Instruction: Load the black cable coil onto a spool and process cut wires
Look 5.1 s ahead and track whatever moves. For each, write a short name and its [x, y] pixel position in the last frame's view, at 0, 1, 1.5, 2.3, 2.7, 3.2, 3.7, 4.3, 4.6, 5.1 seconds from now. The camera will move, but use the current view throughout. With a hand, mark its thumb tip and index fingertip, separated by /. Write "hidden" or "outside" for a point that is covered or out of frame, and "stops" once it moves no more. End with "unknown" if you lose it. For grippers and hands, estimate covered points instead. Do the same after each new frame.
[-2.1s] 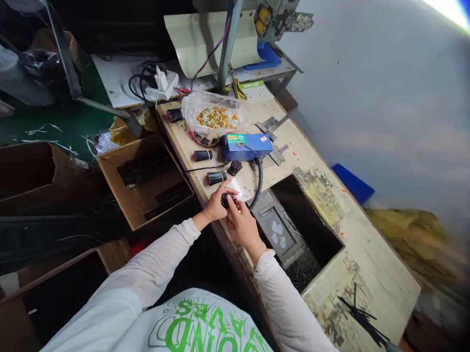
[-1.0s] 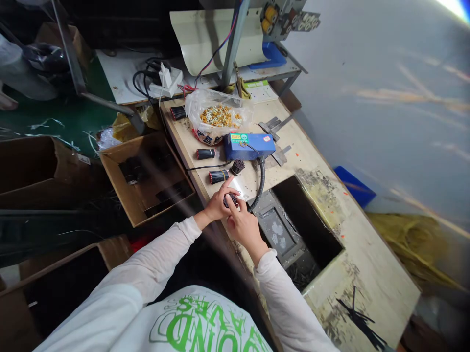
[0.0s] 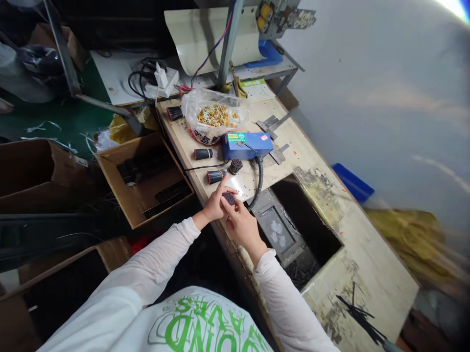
bundle of short cut black wires: [228, 198] [226, 198] [228, 204] [223, 213] [217, 218] [213, 218] [202, 227] [211, 244] stops
left hand: [236, 205]/[227, 174] [234, 200]/[235, 187] [239, 208]/[235, 187] [237, 222]/[228, 187] [232, 237]/[234, 211] [226, 233]/[228, 201] [220, 244]/[222, 218] [227, 268]/[230, 220] [227, 268]/[230, 220] [225, 269]/[229, 217]
right hand: [231, 218]/[222, 198] [231, 213]/[240, 190] [223, 223]/[226, 198] [212, 232]/[210, 216] [206, 236]/[206, 222] [205, 235]/[201, 219] [226, 245]/[230, 228] [226, 249]/[230, 253] [227, 251]/[227, 259] [225, 249]/[225, 256]

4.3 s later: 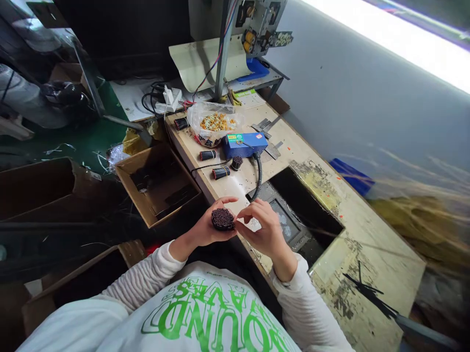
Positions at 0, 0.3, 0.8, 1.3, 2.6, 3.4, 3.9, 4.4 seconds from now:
bundle of short cut black wires: [222, 219] [222, 219] [222, 219] [223, 219] [236, 227] [239, 226] [232, 221] [228, 221]
single short black wire: hidden hidden hidden hidden [249, 215] [277, 205] [290, 216] [281, 218]
left hand: [238, 235]/[237, 200] [238, 236]/[237, 200] [236, 236]/[235, 197] [236, 236]/[234, 195] [246, 243]/[247, 217] [250, 239]/[251, 219] [242, 230]/[243, 213] [240, 227]/[239, 211]
right hand: [236, 219]/[239, 222] [237, 220]/[237, 225] [235, 218]/[235, 224] [233, 218]/[228, 221] [248, 218]/[246, 216] [287, 199]/[285, 202] [295, 215]/[291, 217] [286, 218]/[284, 218]

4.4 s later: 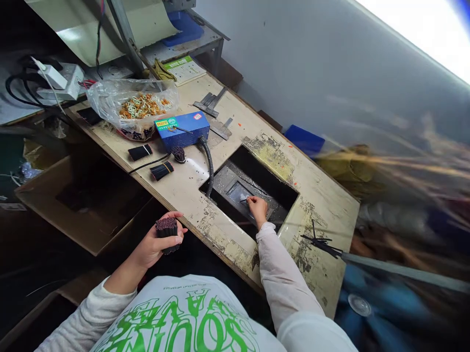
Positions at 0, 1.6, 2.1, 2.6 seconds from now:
bundle of short cut black wires: [167, 234] [139, 248] [28, 336] outside
left hand: [182, 236]/[183, 215] [149, 252]/[150, 226] [33, 333]/[32, 303] outside

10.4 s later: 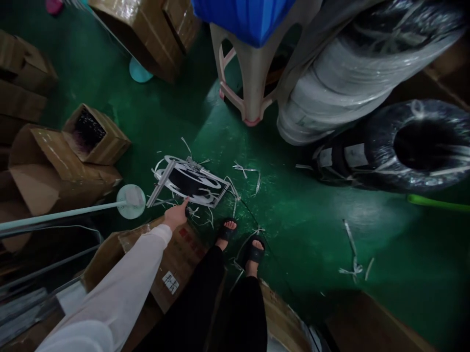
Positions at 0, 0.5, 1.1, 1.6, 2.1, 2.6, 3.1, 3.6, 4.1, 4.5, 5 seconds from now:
bundle of short cut black wires: [187, 212] [184, 213] [181, 213] [177, 202] [177, 204] [182, 207] [180, 206] [183, 205] stops
left hand: [184, 214]/[187, 196] [198, 214]/[204, 202] [182, 216]/[182, 195] [175, 206]/[174, 186] [172, 205]/[174, 187] [175, 207]/[180, 191] [175, 208]/[176, 189] [178, 208]/[178, 190] [182, 205]/[176, 189] [184, 207]/[178, 191] [185, 208]/[180, 193]

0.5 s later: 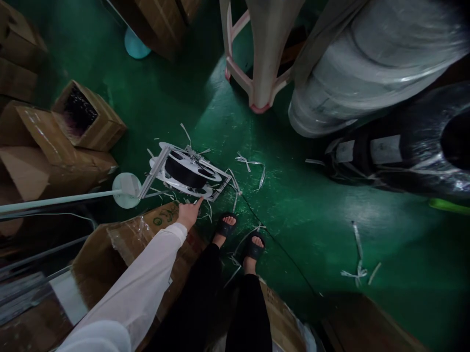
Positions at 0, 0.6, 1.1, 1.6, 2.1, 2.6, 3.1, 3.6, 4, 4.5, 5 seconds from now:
bundle of short cut black wires: [178, 208] [174, 208] [171, 195] [172, 198] [177, 201] [174, 200] [178, 200] [176, 199] [178, 201] [179, 203] [182, 204]
left hand: [194, 210]/[202, 197] [176, 211]/[177, 188] [168, 200]/[169, 178] [166, 199]/[169, 179] [169, 201]/[175, 183] [169, 202]/[171, 181] [172, 201]/[174, 182] [177, 199]/[170, 180] [179, 202]/[173, 183] [180, 203]/[175, 186] [184, 204]/[178, 187]

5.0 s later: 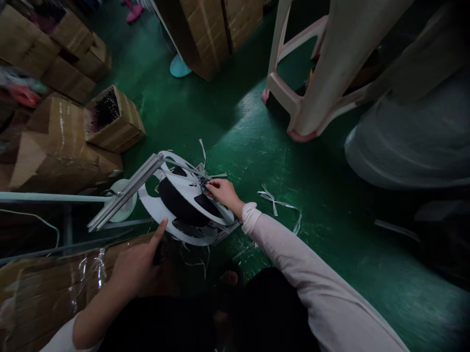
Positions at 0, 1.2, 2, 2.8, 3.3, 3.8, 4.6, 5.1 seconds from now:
bundle of short cut black wires: [158, 253] [156, 251] [154, 241] [154, 241] [156, 247] stops
left hand: [160, 254]/[163, 220] [157, 251]/[159, 218] [159, 241]/[150, 209] [160, 239]/[149, 209] [158, 247]/[157, 215] [159, 244]/[155, 212] stops
right hand: [207, 185]/[204, 187] [211, 201]/[202, 202] [215, 193]/[214, 194] [205, 196]/[199, 196] [214, 206]/[206, 203] [212, 187]/[213, 183] [206, 196]/[204, 194] [204, 195]/[203, 191]

